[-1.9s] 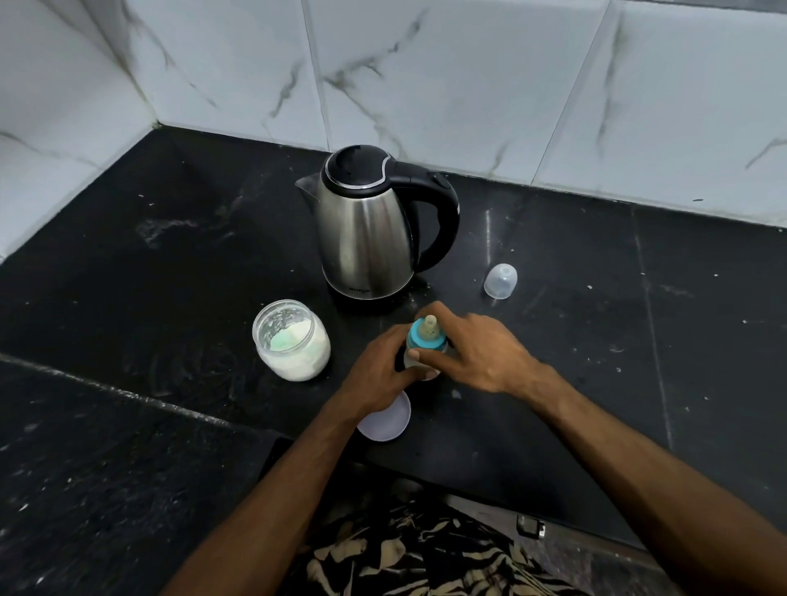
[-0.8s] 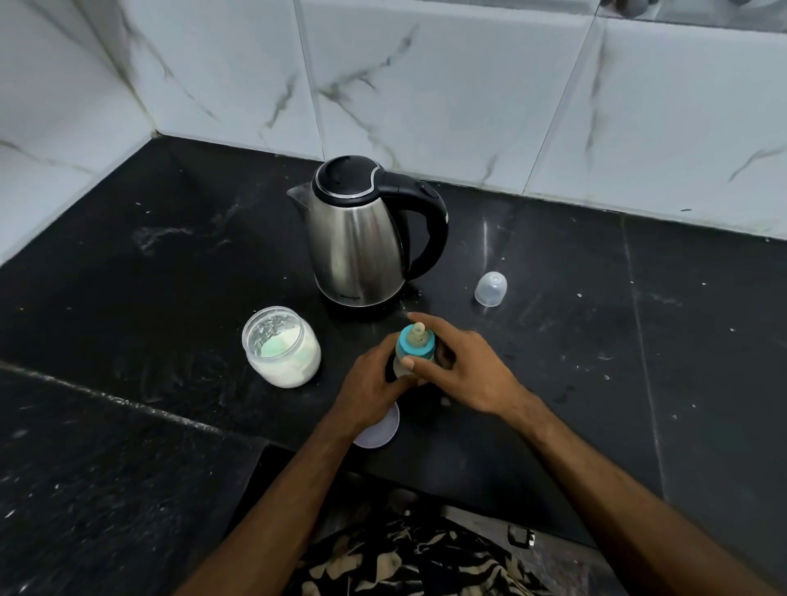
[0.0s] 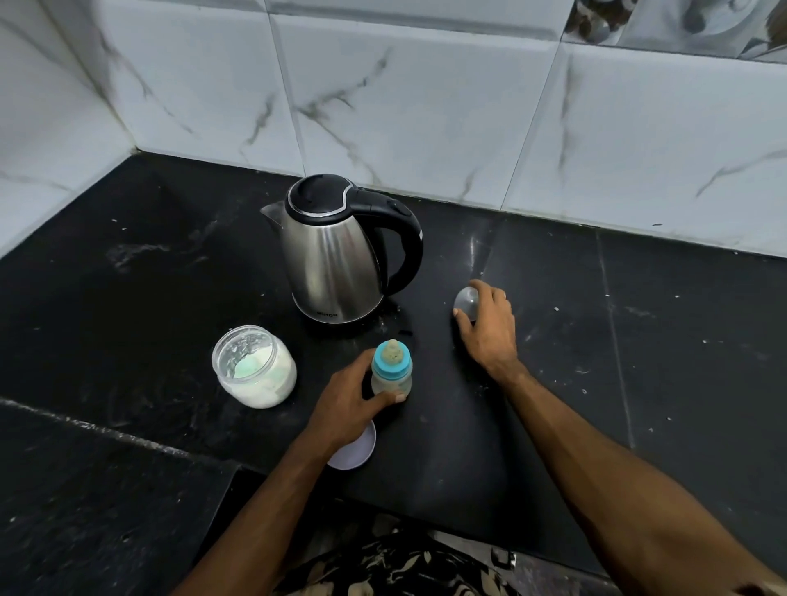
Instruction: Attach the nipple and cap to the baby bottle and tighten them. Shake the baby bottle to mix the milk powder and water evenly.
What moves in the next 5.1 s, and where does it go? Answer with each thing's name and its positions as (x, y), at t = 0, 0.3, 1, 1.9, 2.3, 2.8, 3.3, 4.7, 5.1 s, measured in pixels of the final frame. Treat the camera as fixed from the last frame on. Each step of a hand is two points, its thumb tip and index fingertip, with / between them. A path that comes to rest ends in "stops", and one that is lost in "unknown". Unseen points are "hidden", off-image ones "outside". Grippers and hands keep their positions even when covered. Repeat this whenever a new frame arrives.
baby bottle with teal nipple ring: (391, 372) (391, 372) (388, 376) (389, 378) (390, 376) (397, 356) (412, 319) (393, 331) (411, 312)
clear plastic bottle cap: (467, 302) (456, 288) (389, 348) (386, 352) (387, 351) (423, 313) (446, 283) (425, 286) (451, 280)
left hand: (403, 395)/(394, 349) (402, 396)/(394, 351) (406, 389)/(394, 351) (384, 381)/(389, 349) (393, 390)/(392, 350) (344, 375)/(349, 360) stops
right hand: (457, 312)/(473, 286) (444, 296)/(469, 267) (383, 369)/(390, 321) (371, 380)/(391, 328) (369, 385)/(391, 320) (394, 342)/(436, 291) (416, 300)/(445, 276) (399, 308)/(429, 275) (420, 293)/(444, 273)

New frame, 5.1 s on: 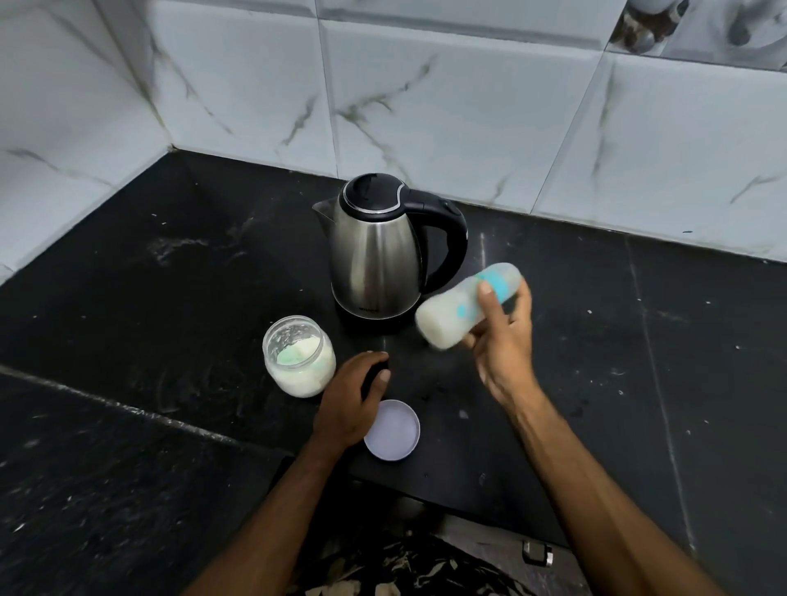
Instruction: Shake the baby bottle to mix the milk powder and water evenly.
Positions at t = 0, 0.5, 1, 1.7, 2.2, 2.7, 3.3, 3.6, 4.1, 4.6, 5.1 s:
baby bottle with teal nipple ring: (461, 308) (425, 351) (438, 340) (423, 360) (459, 313) (422, 355) (455, 319) (438, 335) (450, 321) (412, 370) (443, 322)
clear plastic bottle cap: (504, 278) (451, 299) (466, 293) (445, 308) (501, 282) (451, 309) (496, 290) (471, 295) (489, 287) (431, 319) (479, 283)
right hand: (474, 290)/(493, 271) (428, 324)/(452, 285) (440, 316)/(465, 282) (422, 337)/(446, 294) (469, 295)/(489, 276) (431, 330)/(452, 295) (465, 300)/(485, 283) (449, 309)/(472, 285) (461, 299)/(482, 279) (412, 351)/(433, 303) (454, 297)/(480, 273)

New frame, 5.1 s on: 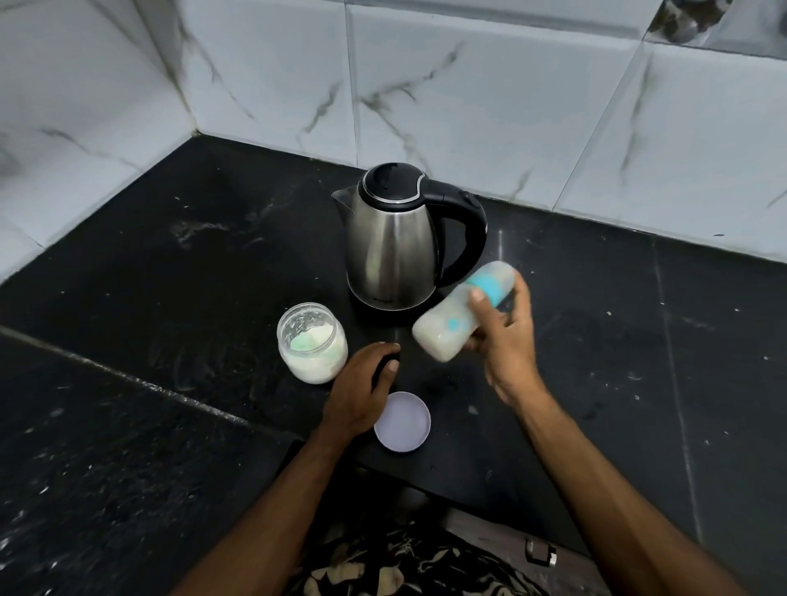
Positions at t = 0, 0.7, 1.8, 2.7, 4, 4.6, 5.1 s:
baby bottle with teal nipple ring: (457, 316) (438, 338) (429, 351) (478, 290) (429, 355) (475, 305) (455, 328)
clear plastic bottle cap: (497, 278) (467, 292) (454, 302) (524, 260) (454, 305) (517, 272) (495, 289)
right hand: (470, 291)/(498, 268) (444, 315)/(471, 279) (428, 331)/(458, 286) (493, 269)/(519, 255) (430, 330)/(458, 288) (489, 285)/(512, 264) (465, 306)/(488, 281)

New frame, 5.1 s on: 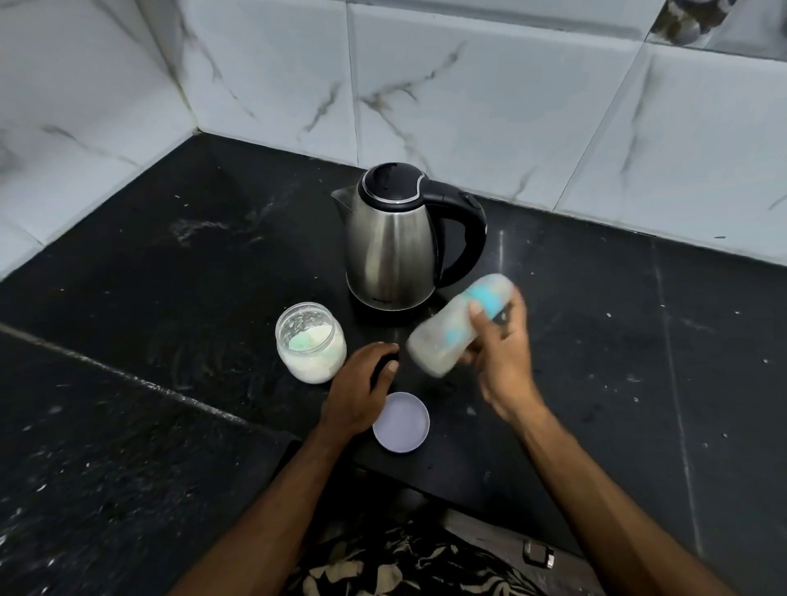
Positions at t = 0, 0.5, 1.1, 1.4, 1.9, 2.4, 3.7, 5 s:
baby bottle with teal nipple ring: (454, 329) (425, 364) (461, 315) (470, 310) (436, 338) (425, 354) (471, 312) (419, 365)
clear plastic bottle cap: (494, 290) (447, 313) (504, 280) (513, 276) (471, 293) (450, 305) (516, 284) (440, 315)
right hand: (463, 307)/(487, 282) (424, 345)/(448, 295) (473, 296)/(497, 274) (482, 289)/(509, 269) (446, 314)/(471, 279) (421, 334)/(453, 290) (486, 293)/(505, 278) (423, 348)/(442, 299)

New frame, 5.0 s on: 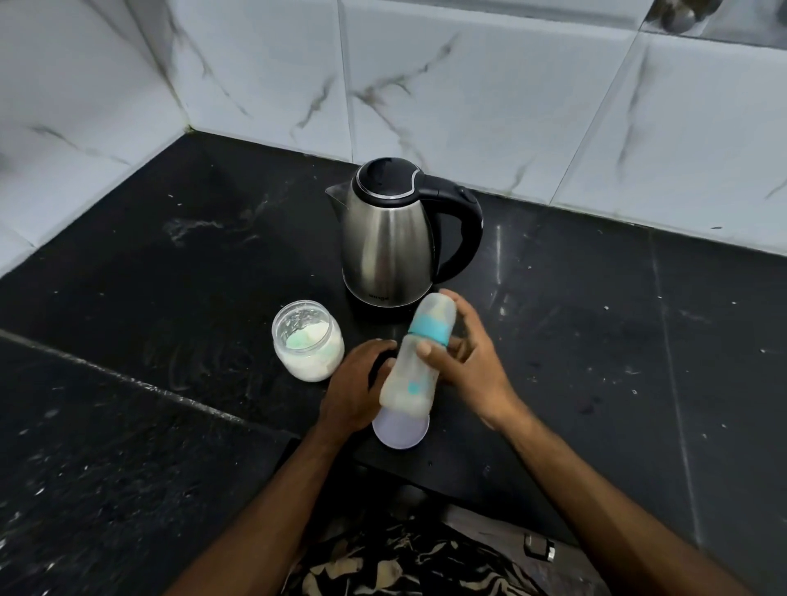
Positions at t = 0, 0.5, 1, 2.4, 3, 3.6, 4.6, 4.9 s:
baby bottle with teal nipple ring: (417, 361) (457, 315) (434, 335) (442, 332) (422, 356) (457, 318) (425, 352) (458, 314)
clear plastic bottle cap: (437, 311) (498, 278) (470, 292) (475, 289) (433, 309) (492, 274) (452, 303) (500, 282)
right hand: (421, 344)/(439, 294) (468, 291)/(493, 270) (442, 314)/(466, 281) (451, 305)/(475, 277) (410, 359)/(436, 283) (461, 302)/(498, 259) (434, 330)/(453, 288) (469, 296)/(488, 276)

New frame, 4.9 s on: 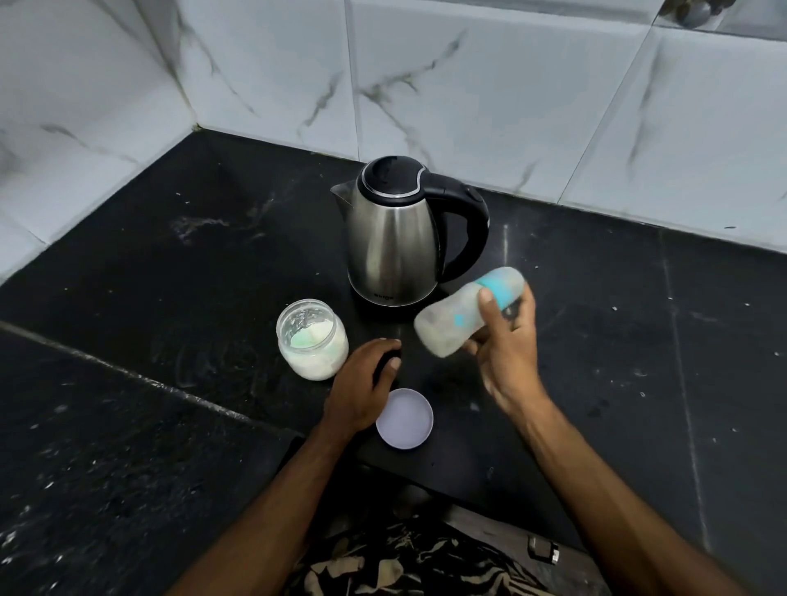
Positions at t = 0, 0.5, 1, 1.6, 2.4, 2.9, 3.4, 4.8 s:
baby bottle with teal nipple ring: (464, 315) (417, 368) (434, 351) (432, 353) (417, 373) (415, 365) (458, 327) (418, 376)
clear plastic bottle cap: (507, 283) (439, 316) (458, 301) (460, 304) (436, 320) (439, 315) (498, 290) (437, 323)
right hand: (475, 296)/(494, 276) (418, 349)/(439, 299) (436, 327)/(460, 287) (442, 331)/(461, 288) (417, 354)/(438, 303) (419, 347)/(441, 299) (473, 304)/(497, 278) (419, 361)/(437, 307)

